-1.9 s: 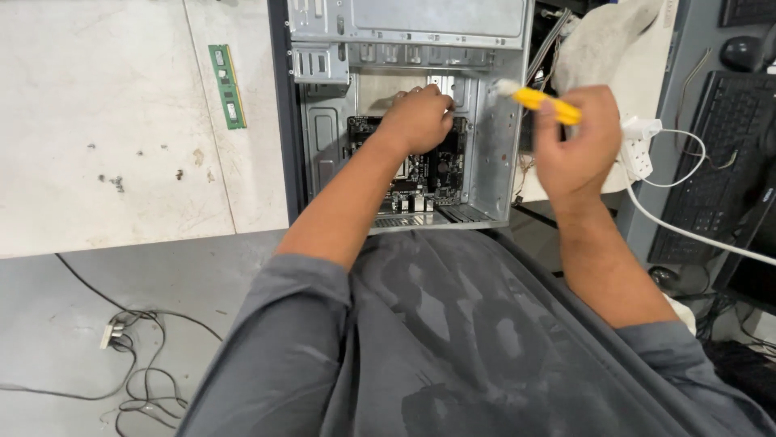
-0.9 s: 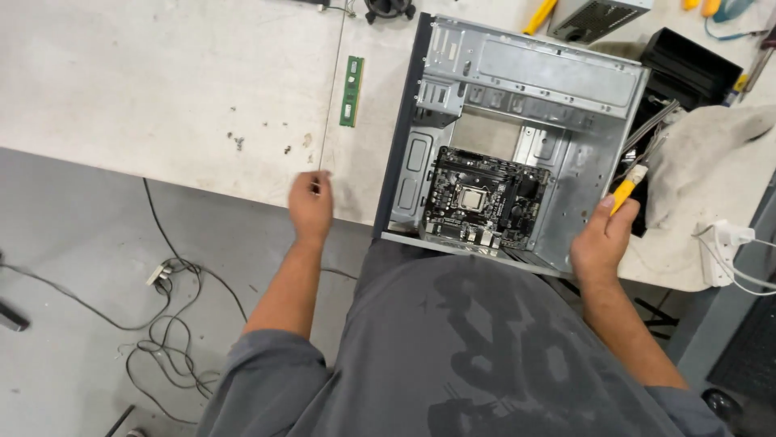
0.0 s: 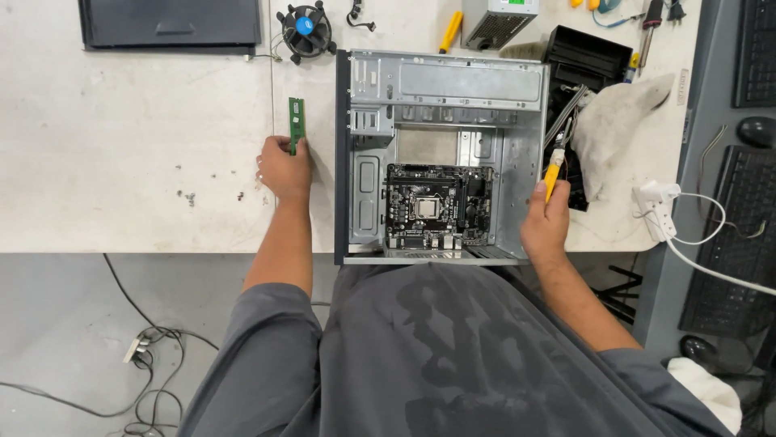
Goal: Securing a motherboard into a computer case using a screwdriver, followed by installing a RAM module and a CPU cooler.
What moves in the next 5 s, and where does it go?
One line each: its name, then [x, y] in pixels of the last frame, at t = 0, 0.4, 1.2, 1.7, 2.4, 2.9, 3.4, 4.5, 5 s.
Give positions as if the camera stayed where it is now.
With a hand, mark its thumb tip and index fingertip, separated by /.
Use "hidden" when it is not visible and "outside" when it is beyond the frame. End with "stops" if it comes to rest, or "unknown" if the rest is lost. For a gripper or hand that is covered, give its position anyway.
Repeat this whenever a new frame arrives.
yellow-handled screwdriver: [553, 176] [542, 190] hidden hidden hidden hidden hidden hidden hidden
green RAM module: [296, 125] [274, 140] [437, 188] [426, 181] [414, 180] [413, 185] [414, 187] [428, 182] [426, 183]
left hand: [302, 143]/[288, 144] [276, 151]/[275, 154] [422, 190]/[422, 186] [411, 179]/[412, 153] [380, 156]/[381, 167] [374, 161]/[378, 173] [372, 161]/[377, 174] [404, 190]/[398, 179] [397, 188]/[393, 182]
right hand: [542, 185]/[539, 192] [534, 192]/[523, 193] [453, 198]/[451, 189] [452, 185]/[450, 183] [442, 187]/[436, 184] [442, 189]/[435, 187] [441, 193]/[434, 189] [459, 184]/[460, 182] [459, 185]/[458, 183]

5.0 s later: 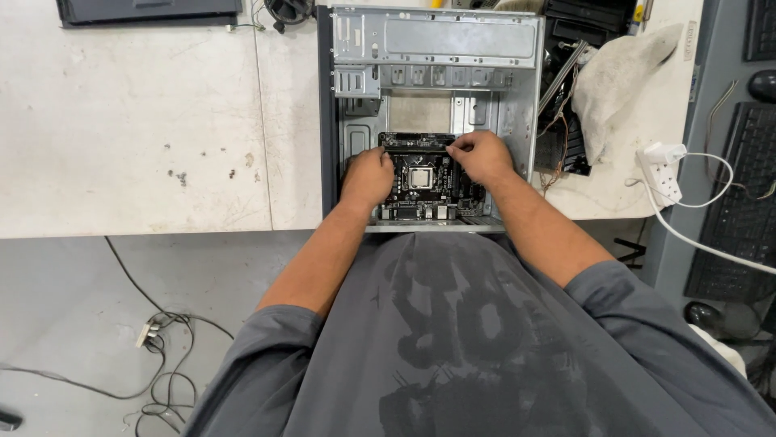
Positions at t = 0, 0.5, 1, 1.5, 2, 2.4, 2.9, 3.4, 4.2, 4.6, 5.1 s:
left hand: [385, 154]/[383, 150] [393, 146]/[379, 150] [390, 150]/[376, 152] [388, 150]/[375, 154] [388, 152]/[377, 155] [385, 148]/[380, 155] [387, 152]/[382, 158] [394, 148]/[377, 148] [410, 156]/[384, 159] [413, 157]/[387, 161] [408, 150]/[377, 147]
right hand: [452, 151]/[451, 150] [451, 154]/[459, 159] [449, 155]/[453, 165] [443, 148]/[455, 162] [443, 150]/[455, 163] [442, 150]/[454, 163] [441, 153]/[453, 166] [443, 151]/[453, 163] [443, 157]/[460, 165] [445, 155]/[462, 165] [457, 149]/[467, 164]

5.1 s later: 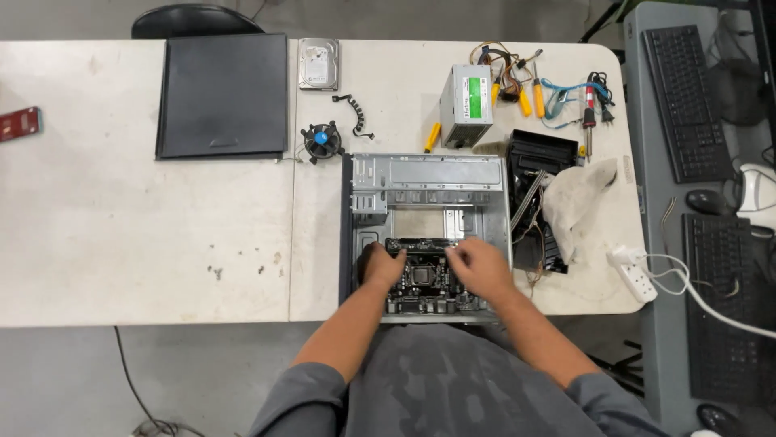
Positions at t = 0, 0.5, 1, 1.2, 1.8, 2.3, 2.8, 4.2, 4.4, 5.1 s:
left hand: [409, 253]/[384, 250] [379, 250]/[378, 244] [355, 233]/[338, 220] [355, 235]/[342, 229] [329, 308]/[328, 312] [262, 278]/[252, 273] [259, 268]/[256, 268] [261, 260]/[255, 252] [271, 223]/[265, 219] [327, 166]/[314, 134]
right hand: [448, 252]/[456, 264] [487, 237]/[497, 219] [491, 239]/[500, 220] [498, 239]/[504, 221] [507, 238]/[506, 221] [505, 237]/[503, 222] [499, 236]/[496, 218] [501, 239]/[502, 224] [500, 237]/[499, 221] [504, 237]/[500, 242]

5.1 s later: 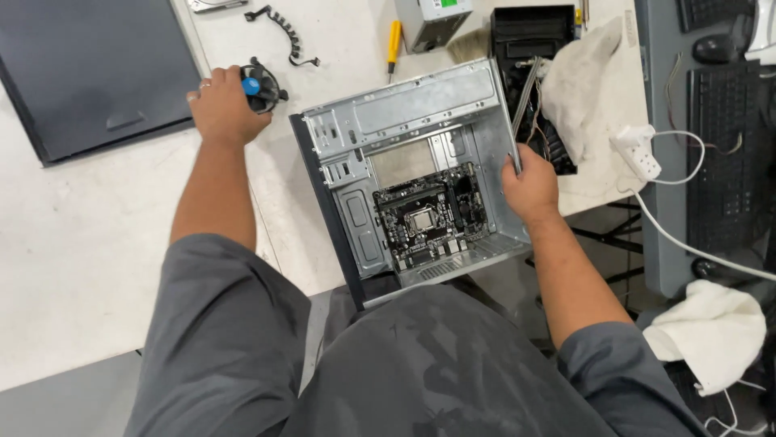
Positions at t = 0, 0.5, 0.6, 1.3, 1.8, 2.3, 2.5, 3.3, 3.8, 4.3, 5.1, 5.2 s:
black CPU cooler fan with blue label: [255, 89] [258, 179] [315, 210] [437, 241] [437, 220] [425, 231] [419, 232] [409, 238] stops
left hand: [270, 115]/[236, 74] [287, 204]/[233, 151] [336, 236]/[288, 182] [443, 274]/[422, 207] [426, 247]/[415, 226] [413, 264]/[401, 261] [416, 267]/[410, 264] [422, 269]/[409, 269] [421, 267]/[412, 272] [414, 266]/[410, 274] [411, 275]/[408, 276] [408, 273]/[408, 274]
right hand: [509, 158]/[505, 163] [503, 157]/[514, 136] [509, 159]/[513, 138] [448, 270]/[423, 210] [446, 248]/[430, 192] [437, 251]/[421, 203] [435, 249]/[419, 204] [412, 243]/[395, 214] [417, 234]/[393, 218] [424, 232]/[399, 215] [417, 238]/[396, 215] [427, 253]/[400, 215]

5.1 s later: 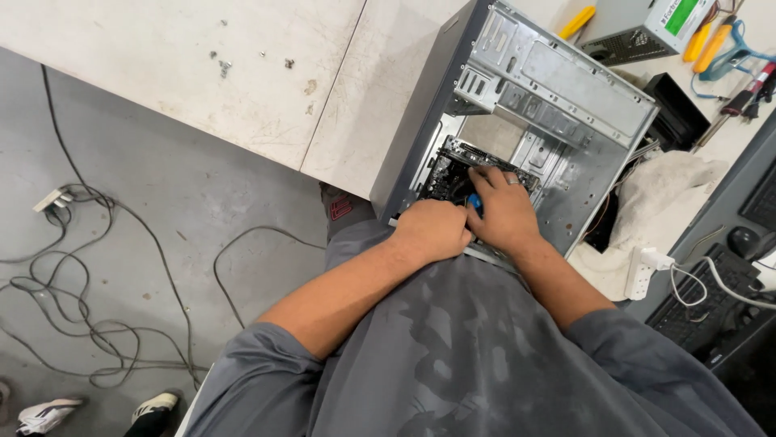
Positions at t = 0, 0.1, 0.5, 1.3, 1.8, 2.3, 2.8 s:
black CPU cooler fan with blue label: [470, 199] [471, 200] [478, 204] [532, 239] [547, 256] [548, 265] [556, 267]
left hand: [464, 230]/[451, 230] [466, 227]/[453, 229] [464, 197]/[458, 203] [561, 238]/[544, 205] [561, 258]/[544, 220] [563, 259]/[559, 244] [565, 259]/[567, 247]
right hand: [472, 205]/[468, 172] [470, 225]/[475, 175] [471, 228]/[481, 175] [506, 264]/[547, 204] [557, 248]/[558, 233] [555, 259]/[565, 248] [570, 260]/[573, 252]

